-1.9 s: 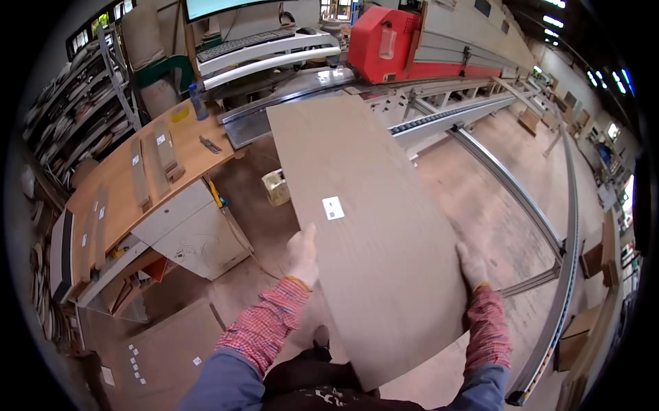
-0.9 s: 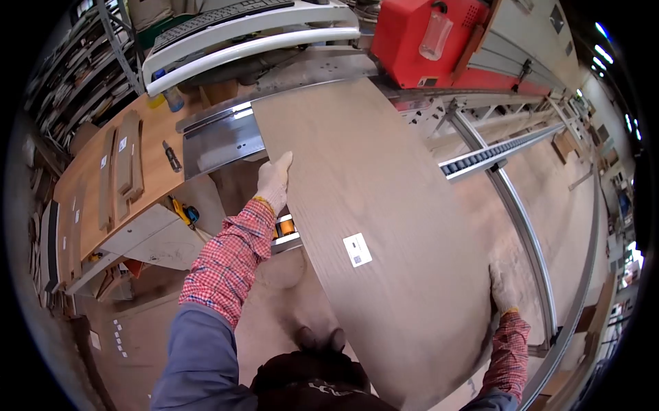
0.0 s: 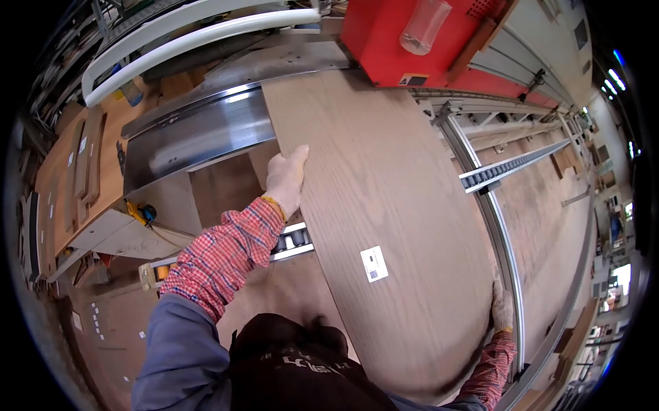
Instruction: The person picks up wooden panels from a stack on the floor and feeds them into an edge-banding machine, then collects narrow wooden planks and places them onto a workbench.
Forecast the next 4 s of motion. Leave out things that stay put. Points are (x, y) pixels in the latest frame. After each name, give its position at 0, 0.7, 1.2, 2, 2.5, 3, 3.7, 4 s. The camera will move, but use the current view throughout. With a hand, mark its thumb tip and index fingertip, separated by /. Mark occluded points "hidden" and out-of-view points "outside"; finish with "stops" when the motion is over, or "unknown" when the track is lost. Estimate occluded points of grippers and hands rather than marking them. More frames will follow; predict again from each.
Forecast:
long wood-grain panel: (396, 231) (476, 207) (487, 233) hidden hidden hidden hidden hidden
short wood-grain panel with white label: hidden (161, 376) (161, 376) (161, 376) (161, 376) (158, 373) (148, 385) (126, 380)
left hand: (306, 148)/(307, 155) (409, 127)/(400, 136) (375, 273)/(362, 247) outside (199, 399)/(209, 404) (202, 390)/(209, 384) (195, 409)/(198, 403) outside/(189, 409)
right hand: (495, 290)/(496, 284) (529, 242)/(530, 245) (385, 336)/(383, 332) (189, 339)/(194, 334) (168, 309)/(170, 308) (180, 347)/(185, 347) (153, 350)/(162, 346) (148, 357)/(159, 357)

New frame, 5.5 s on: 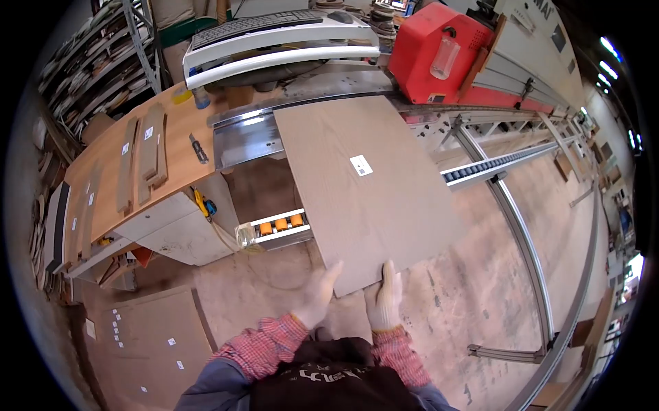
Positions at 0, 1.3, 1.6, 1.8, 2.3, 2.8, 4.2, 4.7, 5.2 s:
short wood-grain panel with white label: (366, 185) (449, 144) (470, 140) (477, 139) hidden hidden hidden hidden hidden
short wood-grain panel with white label: (175, 329) (175, 329) (175, 329) (175, 329) (175, 329) (175, 329) (191, 328) (167, 333) (140, 286)
left hand: (335, 265)/(345, 267) (407, 132)/(390, 139) (431, 128)/(413, 134) (447, 135)/(431, 129) (242, 338)/(233, 339) (216, 368)/(220, 373) (217, 357)/(227, 357) (204, 390)/(214, 385) (160, 382)/(166, 373)
right hand: (394, 267)/(388, 260) (475, 203)/(465, 200) (492, 191)/(484, 189) (500, 188)/(493, 186) (424, 229)/(427, 223) (238, 301)/(241, 301) (208, 299)/(216, 296) (180, 308)/(193, 309) (223, 307)/(233, 310)

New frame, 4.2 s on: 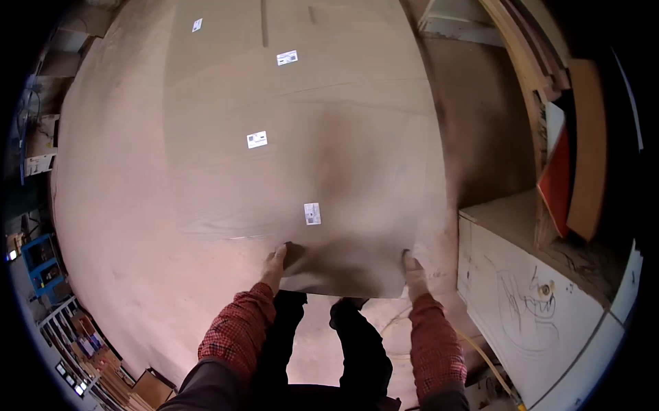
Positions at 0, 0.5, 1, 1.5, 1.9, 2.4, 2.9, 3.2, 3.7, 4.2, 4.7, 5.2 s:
short wood-grain panel with white label: (348, 211) (351, 333) hidden hidden hidden hidden outside hidden hidden hidden hidden hidden
left hand: (281, 248)/(282, 252) (194, 320)/(215, 313) unknown
right hand: (405, 258)/(405, 263) (421, 405)/(407, 403) unknown

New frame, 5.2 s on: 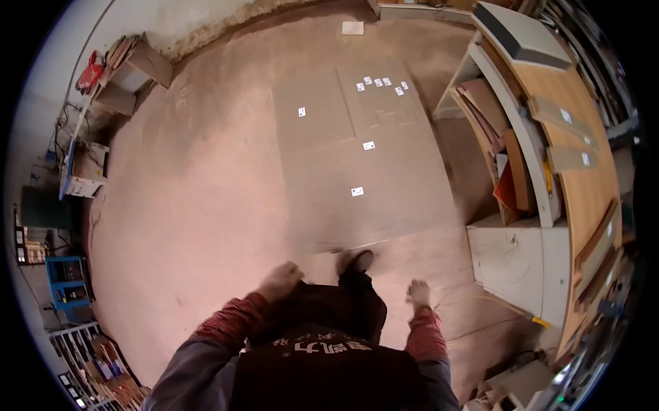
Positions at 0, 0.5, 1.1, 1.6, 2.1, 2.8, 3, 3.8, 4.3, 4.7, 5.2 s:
short wood-grain panel with white label: (314, 111) (314, 111) (305, 113) (291, 128) (373, 237) outside outside outside outside outside outside
left hand: (303, 280)/(299, 272) (270, 165)/(264, 169) (274, 137)/(277, 144) (246, 152)/(248, 163) (276, 240)/(277, 243) (412, 408)/(409, 399) outside outside outside outside outside
right hand: (412, 281)/(411, 281) (351, 158)/(361, 159) (326, 140)/(339, 142) (324, 138)/(326, 150) (403, 287)/(394, 294) outside outside outside outside outside outside

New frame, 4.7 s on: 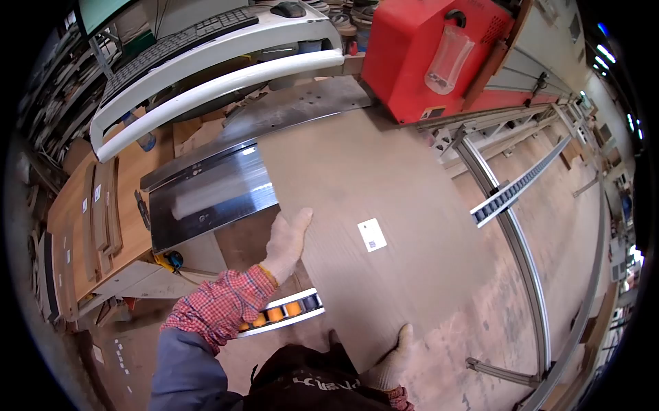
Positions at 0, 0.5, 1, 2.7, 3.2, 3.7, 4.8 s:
short wood-grain panel with white label: (383, 231) (447, 199) (484, 178) hidden hidden hidden hidden
left hand: (307, 211)/(301, 208) (391, 179)/(372, 182) (446, 212)/(434, 198) outside unknown
right hand: (410, 327)/(394, 314) (478, 275)/(462, 267) (509, 241)/(508, 231) outside outside outside (101, 401)/(105, 402)

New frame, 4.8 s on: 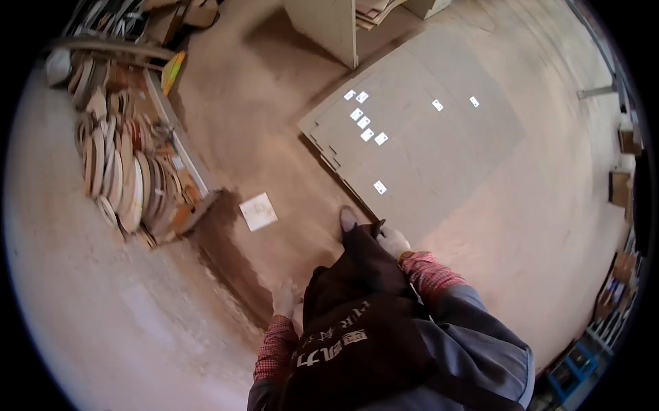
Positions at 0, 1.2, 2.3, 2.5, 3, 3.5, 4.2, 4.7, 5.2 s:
left hand: (290, 280)/(294, 282) (257, 168)/(255, 174) (236, 99)/(232, 108) (240, 113)/(236, 120) (240, 110)/(236, 118) (240, 110)/(236, 117) (241, 109)/(236, 117) (240, 108)/(235, 117) (254, 112)/(249, 117)
right hand: (378, 234)/(379, 232) (278, 255)/(272, 257) (236, 144)/(233, 151) (254, 158)/(250, 159) (248, 158)/(247, 159) (248, 155)/(247, 157) (247, 157)/(242, 158) (247, 155)/(244, 157) (251, 154)/(248, 155)

